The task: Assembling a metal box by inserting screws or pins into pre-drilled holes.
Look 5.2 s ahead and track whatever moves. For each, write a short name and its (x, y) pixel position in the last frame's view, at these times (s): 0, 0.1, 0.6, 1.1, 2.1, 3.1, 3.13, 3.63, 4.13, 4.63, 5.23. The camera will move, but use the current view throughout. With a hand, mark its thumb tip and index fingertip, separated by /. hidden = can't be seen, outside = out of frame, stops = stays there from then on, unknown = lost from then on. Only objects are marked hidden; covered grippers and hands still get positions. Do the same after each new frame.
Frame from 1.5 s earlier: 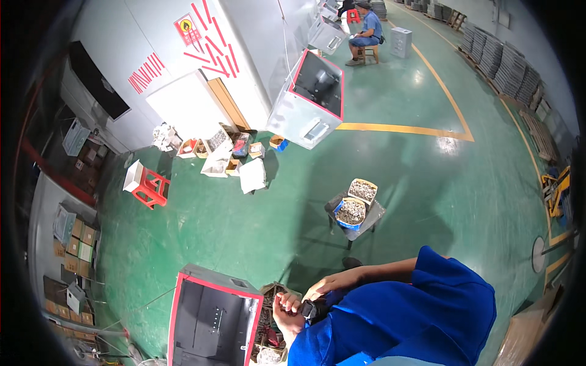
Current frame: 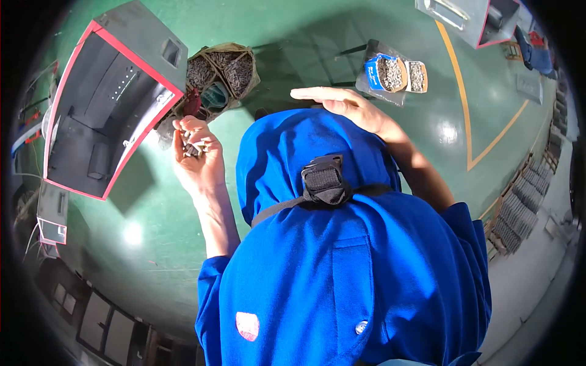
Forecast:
handful of small cylindrical plugs: (191, 144) (190, 147) (198, 151) (193, 150) (266, 97) (298, 115) (298, 116) (301, 131) hidden hidden hidden
gray metal box with red rim: (469, 20) (469, 20) (469, 20) (469, 20) (469, 20) outside outside outside (380, 1) stops
left hand: (177, 134)/(173, 125) (174, 137)/(170, 127) (182, 143)/(177, 131) (176, 146)/(172, 134) (248, 87)/(256, 74) (278, 109)/(280, 95) (278, 110)/(280, 96) (275, 121)/(284, 123) (272, 122)/(280, 121) (275, 241)/(272, 235) (284, 278)/(282, 273)
right hand: (321, 117)/(296, 107) (317, 127)/(295, 121) (300, 128)/(282, 117) (297, 139)/(281, 130) (312, 26)/(310, 21) outside outside outside (305, 92)/(314, 88) (403, 167)/(366, 158) (338, 182)/(310, 171)

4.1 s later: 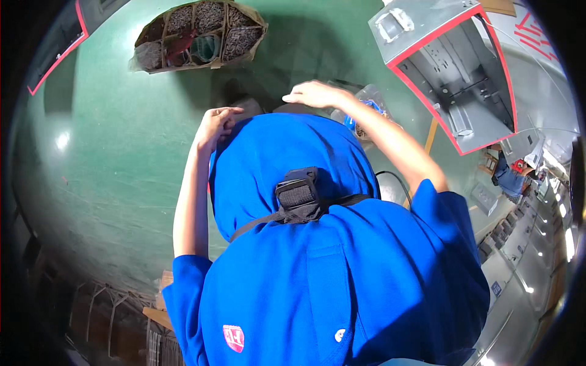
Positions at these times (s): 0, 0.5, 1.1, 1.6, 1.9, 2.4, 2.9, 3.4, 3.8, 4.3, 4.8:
handful of small cylindrical plugs: hidden hidden hidden hidden hidden hidden (160, 108) (208, 124) (266, 144) (293, 127) (340, 155)
left hand: (233, 110)/(242, 113) (180, 274)/(178, 259) (180, 312)/(178, 301) (170, 296)/(160, 285) (182, 99)/(185, 119) (187, 101)/(189, 108) (170, 80)/(176, 98) (260, 142)/(280, 119) (288, 94)/(316, 108) (318, 86)/(331, 103) (364, 123)/(363, 147)
right hand: (285, 100)/(295, 100) (355, 264)/(320, 236) (273, 233)/(247, 202) (277, 260)/(246, 209) (265, 176)/(276, 174) (259, 130)/(268, 109) (173, 200)/(158, 179) (240, 160)/(246, 140) (290, 143)/(296, 135) (319, 120)/(331, 114) (366, 143)/(383, 138)

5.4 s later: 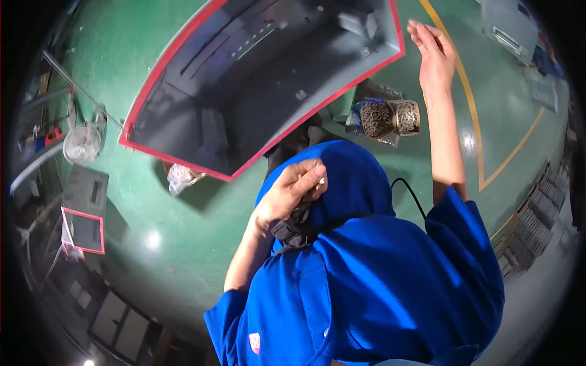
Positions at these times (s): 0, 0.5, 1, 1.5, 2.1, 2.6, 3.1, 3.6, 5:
handful of small cylindrical plugs: (320, 184) (293, 188) (329, 151) (326, 135) (313, 161) (273, 168) (263, 166) (249, 166) hidden
gray metal box with red rim: (261, 82) (256, 58) (244, 67) (139, 154) stops
left hand: (322, 166)/(318, 189) (295, 162)/(297, 182) (330, 128)/(327, 143) (322, 113)/(332, 122) (312, 130)/(326, 137) (266, 147)/(274, 157) (253, 149)/(262, 152) (240, 151)/(247, 153) (188, 192)/(192, 198)
right hand: (421, 30)/(418, 26) (376, 23)/(375, 26) (361, 58)/(365, 60) (345, 119)/(345, 112) (320, 158)/(316, 150) (301, 192)/(296, 188) (314, 185)/(287, 182) (306, 182)/(280, 177) (234, 266)/(215, 241)

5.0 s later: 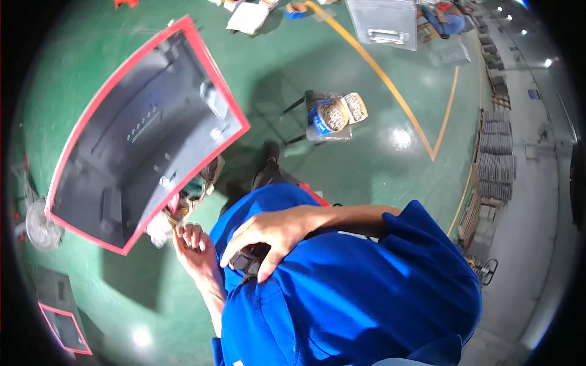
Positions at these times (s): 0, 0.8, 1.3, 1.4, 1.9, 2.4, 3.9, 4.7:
gray metal box with red rim: (385, 23) (385, 23) (385, 23) (385, 23) (385, 23) (385, 23) (373, 23) (370, 21)
left hand: (173, 229)/(180, 234) (180, 200)/(188, 207) (182, 200)/(189, 202) (184, 197)/(193, 202) (198, 184)/(211, 175) (220, 161)/(235, 162) (257, 101)/(267, 99) (251, 109)/(262, 108)
right hand: (266, 282)/(229, 264) (215, 220)/(213, 219) (218, 229)/(215, 227) (218, 239)/(215, 231) (220, 209)/(218, 199) (241, 186)/(246, 179) (383, 28)/(387, 31) (378, 29)/(381, 30)

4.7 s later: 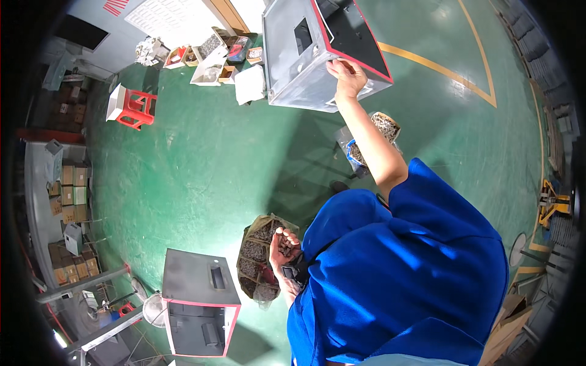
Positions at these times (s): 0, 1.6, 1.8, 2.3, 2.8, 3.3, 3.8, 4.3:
handful of small cylindrical plugs: (286, 246) (266, 262) (269, 268) (274, 267) (274, 270) stops
gray metal box with red rim: (322, 55) (244, 212) (244, 212) (268, 172) (267, 158) (273, 163) (268, 175) (261, 169)
left hand: (272, 235)/(278, 230) (250, 256)/(249, 238) (252, 261)/(252, 245) (260, 267)/(263, 251) (260, 269)/(263, 254) (260, 271)/(262, 256) (260, 271)/(262, 257) (263, 269)/(266, 253)
right hand: (335, 61)/(339, 59) (266, 266)/(262, 264) (268, 274)/(265, 271) (254, 157)/(248, 156) (245, 154)/(244, 150) (257, 162)/(256, 162) (250, 187)/(244, 179) (299, 219)/(299, 211)

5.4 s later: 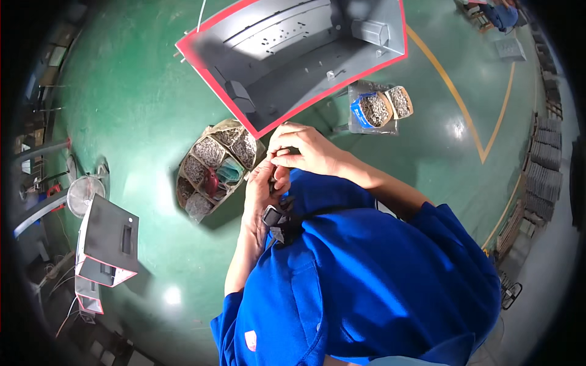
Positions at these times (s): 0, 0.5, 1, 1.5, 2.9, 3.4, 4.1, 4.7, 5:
handful of small cylindrical plugs: (274, 183) (303, 165) (324, 141) (343, 137) (366, 121) (370, 126) (350, 133) (335, 139) (336, 134)
gray metal box with red rim: (293, 55) (293, 55) (293, 55) (293, 55) (290, 62) (286, 70) stops
red plastic stool: hidden hidden hidden hidden hidden hidden (386, 155) (356, 193) (347, 189)
small cylindrical plug: hidden (312, 138) (345, 95) (398, 51) (379, 93) hidden hidden hidden hidden
left hand: (265, 156)/(284, 153) (297, 134)/(306, 151) (319, 119)/(336, 120) (329, 114)/(348, 126) (357, 106)/(369, 109) (359, 107)/(375, 110) (333, 105)/(336, 122) (338, 132)/(335, 140) (339, 130)/(336, 138)
right hand: (279, 160)/(275, 152) (315, 141)/(316, 134) (351, 96)/(351, 92) (400, 45)/(397, 43) (382, 92)/(385, 92) (390, 109)/(386, 105) (397, 152)/(396, 156) (370, 201)/(381, 199) (361, 208)/(371, 206)

